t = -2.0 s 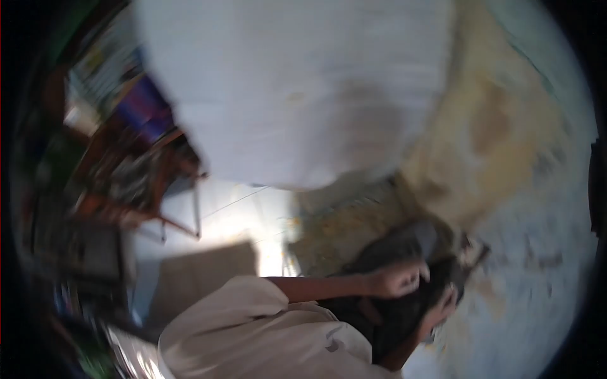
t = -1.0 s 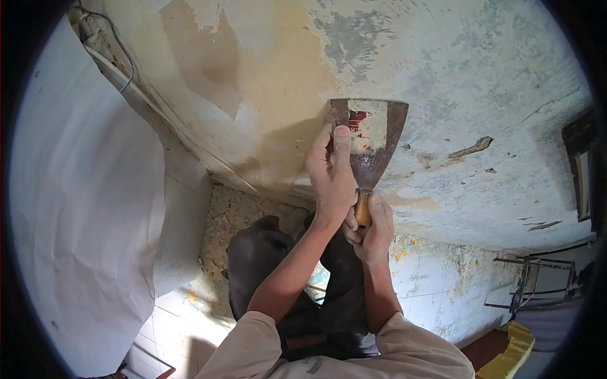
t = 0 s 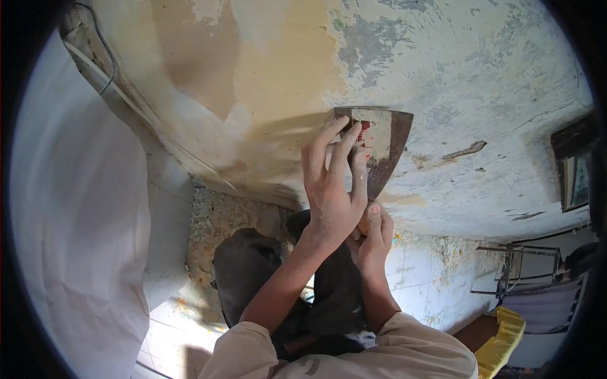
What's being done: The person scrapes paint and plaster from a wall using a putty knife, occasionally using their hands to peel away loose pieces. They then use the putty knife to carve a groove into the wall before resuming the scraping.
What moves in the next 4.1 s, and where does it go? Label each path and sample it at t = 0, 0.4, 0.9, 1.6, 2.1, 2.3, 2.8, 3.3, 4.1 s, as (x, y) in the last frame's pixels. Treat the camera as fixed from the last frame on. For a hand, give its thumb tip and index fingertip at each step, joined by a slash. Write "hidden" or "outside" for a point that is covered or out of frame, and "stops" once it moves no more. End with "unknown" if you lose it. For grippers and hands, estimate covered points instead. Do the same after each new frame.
putty knife with wooden handle: (375, 169) (360, 177) (359, 173) (357, 169) (348, 162) (345, 161) (331, 144) (318, 125) (261, 81)
left hand: (363, 158)/(354, 129) (369, 196)/(342, 143) (358, 203)/(345, 144) (353, 201)/(341, 140) (349, 189)/(334, 127) (349, 188)/(332, 126) (331, 174)/(310, 103) (316, 161)/(284, 80) (263, 112)/(212, 30)
right hand: (377, 201)/(354, 212) (366, 208)/(349, 212) (340, 218)/(343, 202) (332, 214)/(339, 200) (326, 208)/(333, 189) (323, 210)/(330, 190) (305, 196)/(316, 183) (289, 188)/(304, 176) (242, 152)/(251, 143)

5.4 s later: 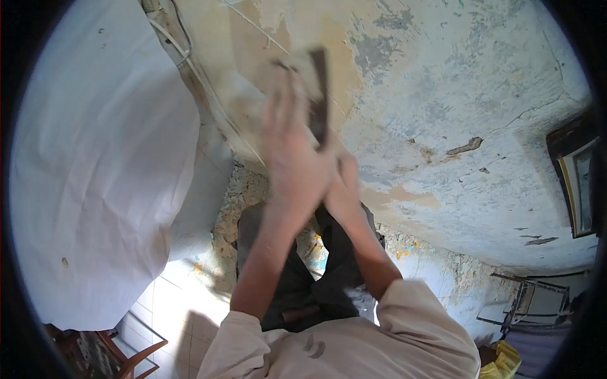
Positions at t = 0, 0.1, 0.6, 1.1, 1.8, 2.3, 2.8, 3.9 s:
putty knife with wooden handle: (313, 109) (360, 142) (382, 164) (378, 158) (375, 157) (364, 136) (349, 118) (223, 7)
left hand: (326, 128)/(294, 74) (363, 159)/(348, 110) (275, 44)/(257, 45) (266, 48)/(264, 56) (356, 138)/(367, 150) (342, 122)/(358, 137) (326, 99)/(342, 112) (203, 5)/(224, 7)
right hand: (322, 150)/(316, 138) (361, 179)/(352, 179) (383, 185)/(371, 195) (382, 179)/(368, 190) (378, 179)/(363, 188) (370, 166)/(359, 178) (355, 141)/(342, 159) (239, 31)/(235, 60)

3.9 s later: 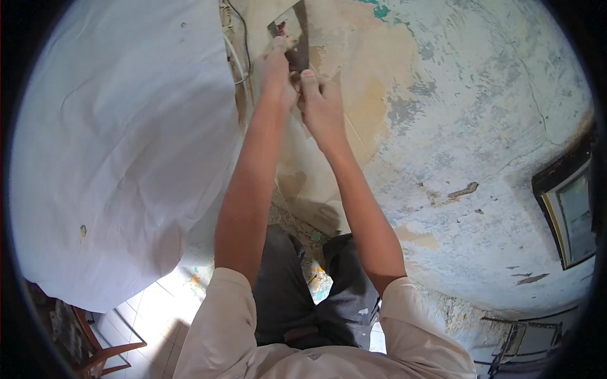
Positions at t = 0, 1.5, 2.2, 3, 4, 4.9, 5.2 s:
putty knife with wooden handle: (295, 47) (393, 185) (394, 183) (393, 183) (393, 186) (399, 184) (388, 164)
left hand: (275, 38)/(291, 46) (393, 204)/(393, 157) (392, 199)/(394, 153) (394, 198)/(396, 152) (393, 198)/(396, 151) (401, 201)/(402, 156) (389, 182)/(388, 140)
right hand: (309, 74)/(299, 96) (379, 224)/(374, 223) (382, 222)/(381, 216) (388, 211)/(376, 213) (385, 216)/(376, 215) (399, 212)/(388, 212) (384, 203)/(378, 203)

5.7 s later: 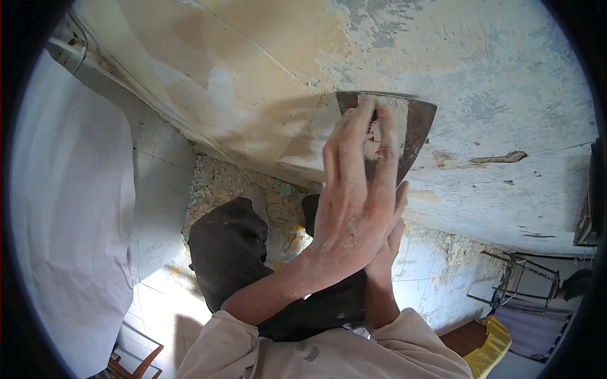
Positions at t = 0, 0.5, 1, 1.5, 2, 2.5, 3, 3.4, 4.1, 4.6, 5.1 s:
putty knife with wooden handle: (391, 153) (386, 153) (382, 154) (376, 148) (368, 134) (340, 103) (293, 83) (245, 43) (434, 304) (421, 301) (408, 299)
left hand: (395, 189)/(392, 108) (376, 195)/(380, 106) (376, 190)/(375, 97) (370, 185)/(367, 87) (363, 180)/(355, 78) (329, 152)/(293, 18) (292, 137)/outside (237, 68)/outside (306, 294)/(305, 272) unknown
right hand: (375, 208)/(366, 204) (355, 215)/(356, 196) (356, 208)/(350, 201) (355, 208)/(351, 195) (349, 211)/(346, 197) (314, 189)/(320, 173) (278, 172)/(276, 163) (235, 129)/(243, 111) (410, 330)/(411, 333) unknown

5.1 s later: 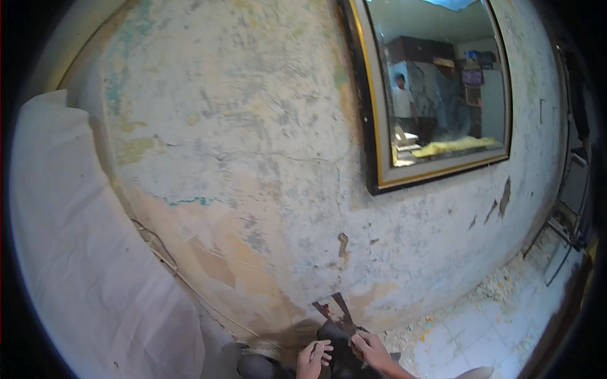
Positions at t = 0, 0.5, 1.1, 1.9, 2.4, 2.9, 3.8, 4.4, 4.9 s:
putty knife with wooden handle: (341, 319) (311, 302) (296, 284) (298, 287) (298, 283) (295, 284) (292, 296) (283, 301) (297, 283)
left hand: (321, 344)/(330, 343) (297, 308)/(301, 304) (278, 278)/(291, 280) (281, 281)/(294, 283) (280, 277)/(292, 282) (276, 278)/(287, 279) (274, 286)/(283, 286) (269, 296)/(280, 295) (278, 279)/(293, 282)
right hand: (353, 337)/(354, 348) (324, 315)/(326, 325) (305, 293)/(309, 307) (305, 297)/(309, 310) (307, 294)/(312, 308) (304, 291)/(307, 305) (351, 269)/(333, 266) (310, 328)/(313, 324) (308, 295)/(310, 304)

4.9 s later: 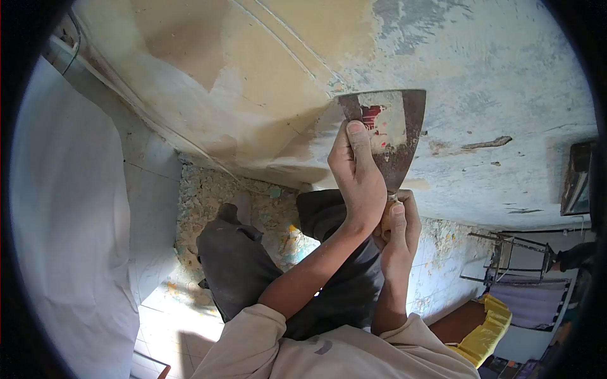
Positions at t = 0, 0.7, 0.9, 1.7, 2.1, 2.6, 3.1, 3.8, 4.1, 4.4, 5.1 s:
putty knife with wooden handle: (390, 156) (388, 148) (389, 147) (391, 147) (390, 142) (376, 131) (387, 147) (390, 141) (375, 125) (382, 134) (388, 138)
left hand: (355, 123)/(376, 142) (357, 119)/(372, 144) (353, 114)/(371, 135) (351, 110)/(374, 130) (352, 111)/(374, 127) (336, 100)/(360, 116) (351, 109)/(372, 132) (347, 101)/(370, 131) (338, 93)/(359, 105) (341, 98)/(366, 112) (348, 99)/(365, 130)
right hand: (401, 200)/(381, 206) (389, 188)/(377, 199) (390, 188)/(378, 200) (393, 185)/(383, 200) (389, 188)/(381, 198) (380, 181)/(372, 189) (386, 188)/(378, 203) (385, 185)/(381, 196) (379, 183)/(374, 192) (386, 181)/(382, 195) (388, 187)/(383, 200)

